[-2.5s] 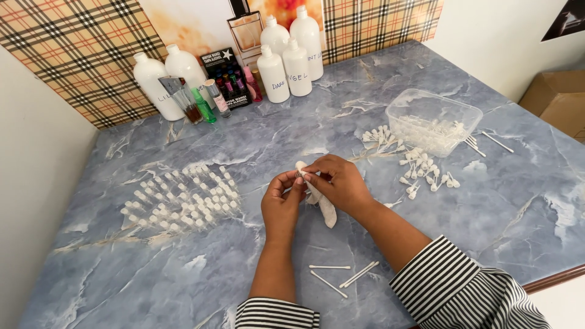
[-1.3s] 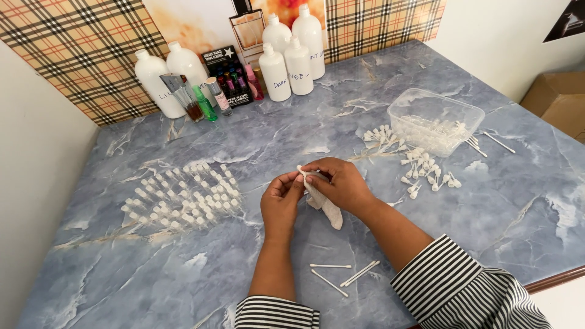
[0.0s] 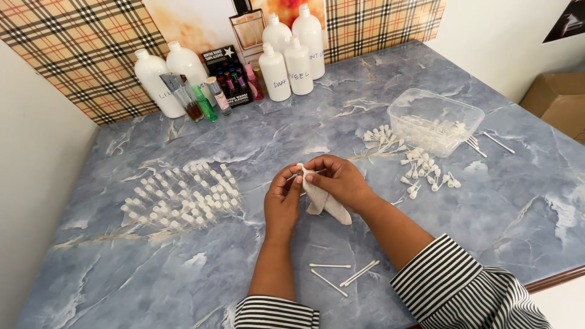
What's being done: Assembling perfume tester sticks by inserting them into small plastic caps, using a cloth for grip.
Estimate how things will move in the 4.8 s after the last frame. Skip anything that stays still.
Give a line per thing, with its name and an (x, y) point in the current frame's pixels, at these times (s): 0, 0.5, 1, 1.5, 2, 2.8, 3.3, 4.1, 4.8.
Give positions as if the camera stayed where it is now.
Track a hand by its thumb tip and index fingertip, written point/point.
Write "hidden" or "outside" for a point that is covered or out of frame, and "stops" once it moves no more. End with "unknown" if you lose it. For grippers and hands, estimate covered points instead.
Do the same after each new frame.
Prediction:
small off-white cloth: (324, 200) (323, 201) (321, 200) (331, 218) (333, 226) stops
white cotton swab: hidden hidden hidden (301, 195) (309, 193) (312, 184) (310, 180) (305, 180) (305, 182)
left hand: (301, 176)/(300, 169) (299, 178)/(302, 172) (296, 174)/(297, 168) (287, 174)/(286, 168) (289, 177)/(288, 171) (297, 183)/(292, 170) (302, 189)/(301, 176) stops
right hand: (307, 178)/(305, 168) (308, 182)/(309, 170) (305, 176)/(305, 167) (308, 194)/(309, 189) (318, 193)/(315, 192) (325, 182)/(327, 183) (325, 175)/(327, 176) (318, 178)/(321, 176) (318, 179)/(320, 181)

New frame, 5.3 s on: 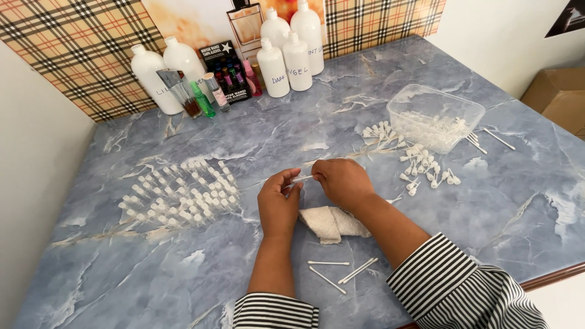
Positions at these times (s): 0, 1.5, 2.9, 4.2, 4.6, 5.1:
small clear tester vial: (292, 184) (291, 183) (289, 180) (281, 176) (286, 167) (360, 141)
white cotton swab: (303, 178) (303, 177) (312, 201) stops
left hand: (301, 184)/(298, 170) (301, 184)/(298, 170) (300, 185)/(296, 172) (282, 189)/(285, 161) (294, 172)/(288, 152) (366, 144)/(367, 128)
right hand: (318, 174)/(320, 176) (318, 175)/(319, 176) (323, 187)/(318, 184) (316, 183)/(312, 176) (336, 155)/(331, 150) (377, 133)/(369, 129)

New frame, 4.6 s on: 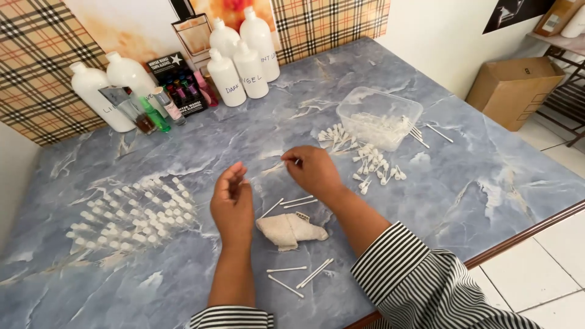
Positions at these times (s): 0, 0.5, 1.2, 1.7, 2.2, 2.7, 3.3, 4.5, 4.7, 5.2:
small off-white cloth: (290, 230) (290, 230) (290, 230) (290, 230) (290, 230) (290, 230) (290, 230) (296, 227) (298, 226) (296, 220)
small clear tester vial: (238, 180) (313, 145) (315, 140) (312, 140) (288, 150) (255, 197) (245, 199) (245, 199) (244, 200) (255, 207)
small white spray cap with thin tube: hidden hidden hidden (320, 142) (296, 145) (265, 187) (262, 194) hidden hidden hidden
left hand: (246, 184)/(239, 165) (318, 148)/(319, 133) (320, 146)/(316, 134) (316, 144)/(313, 134) (299, 150)/(291, 136) (265, 196)/(258, 183) (252, 198)/(250, 190) (250, 199)/(248, 191) (252, 199)/(248, 191) (264, 208)/(263, 199)
right hand: (289, 162)/(284, 157) (329, 136)/(322, 133) (323, 144)/(317, 137) (326, 146)/(319, 140) (302, 148)/(295, 140) (275, 194)/(263, 181) (276, 197)/(269, 193) (285, 215)/(284, 209) (285, 210)/(285, 205) (290, 203)/(292, 197)

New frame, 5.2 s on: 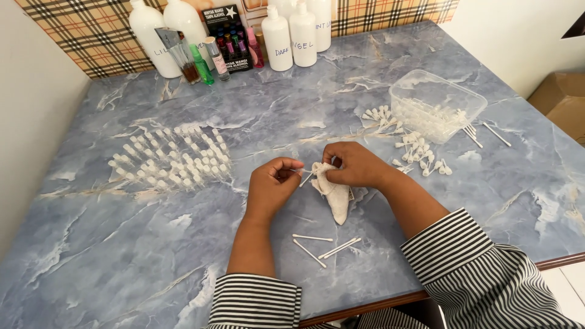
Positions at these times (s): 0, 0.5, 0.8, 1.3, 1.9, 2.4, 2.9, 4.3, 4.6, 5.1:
small off-white cloth: (333, 191) (329, 194) (333, 193) (333, 194) (332, 196) (335, 205) stops
small clear tester vial: (292, 171) (300, 174) (302, 173) (302, 174) (303, 174) (283, 164) (281, 161) (275, 162) (294, 162) (289, 159)
left hand: (301, 174)/(302, 165) (309, 178)/(310, 168) (307, 177)/(307, 167) (307, 177)/(307, 166) (308, 175)/(307, 167) (281, 155)/(287, 147) (287, 162)/(286, 149) (279, 162)/(281, 152) (300, 165)/(294, 154) (293, 155)/(290, 149)
right hand: (327, 174)/(329, 169) (317, 178)/(317, 168) (324, 175)/(321, 169) (324, 175)/(321, 168) (323, 178)/(321, 172) (319, 195)/(316, 187) (316, 180)/(314, 174) (315, 176)/(314, 169) (307, 168)/(302, 150) (310, 161)/(307, 152)

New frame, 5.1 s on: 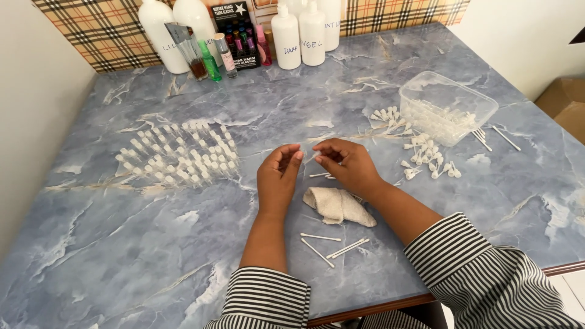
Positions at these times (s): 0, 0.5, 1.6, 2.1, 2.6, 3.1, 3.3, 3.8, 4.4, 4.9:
small clear tester vial: (297, 157) (306, 159) (307, 160) (316, 153) stops
small white spray cap with thin tube: (314, 155) (316, 148) hidden (321, 140) (319, 142) (318, 148) (321, 147) (321, 144) stops
left hand: (302, 153)/(299, 147) (307, 169)/(308, 147) (314, 169)/(309, 152) (314, 163)/(309, 141) (313, 165)/(311, 148) (313, 167)/(311, 152) (313, 165)/(313, 150) (314, 162)/(315, 148) stops
right hand: (318, 160)/(316, 150) (322, 151)/(319, 143) (314, 160)/(309, 155) (325, 147)/(324, 134) (327, 146)/(323, 139) (322, 150)/(317, 146) (326, 148)/(322, 144) (328, 148)/(325, 144) (323, 151)/(321, 138) (324, 152)/(320, 144)

